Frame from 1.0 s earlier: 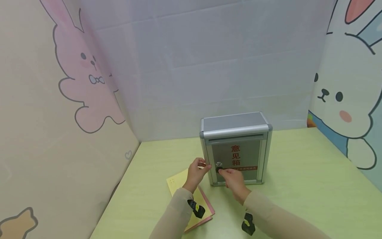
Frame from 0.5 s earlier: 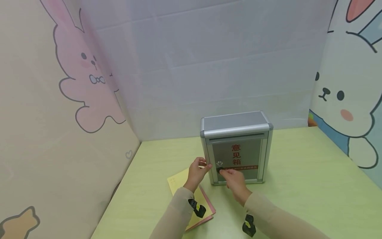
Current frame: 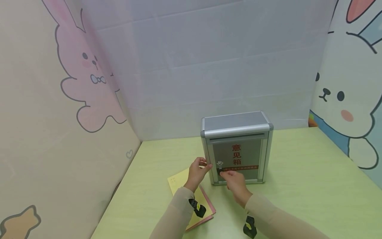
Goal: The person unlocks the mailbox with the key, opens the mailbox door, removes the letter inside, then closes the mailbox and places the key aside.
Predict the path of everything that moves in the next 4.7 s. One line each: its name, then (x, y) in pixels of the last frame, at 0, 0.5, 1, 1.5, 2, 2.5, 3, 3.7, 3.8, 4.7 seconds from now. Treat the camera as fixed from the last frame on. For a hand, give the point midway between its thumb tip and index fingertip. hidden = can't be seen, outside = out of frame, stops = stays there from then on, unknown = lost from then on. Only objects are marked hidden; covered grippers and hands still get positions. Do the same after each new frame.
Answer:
small key with black head: (220, 171) (221, 173) (221, 176) (223, 178) (225, 183) (227, 186) (230, 190) (232, 194) (232, 195) (234, 197)
right hand: (220, 175) (221, 178) (221, 180) (223, 182) (224, 186) (227, 190) (230, 194) (231, 199) (232, 199) (234, 202)

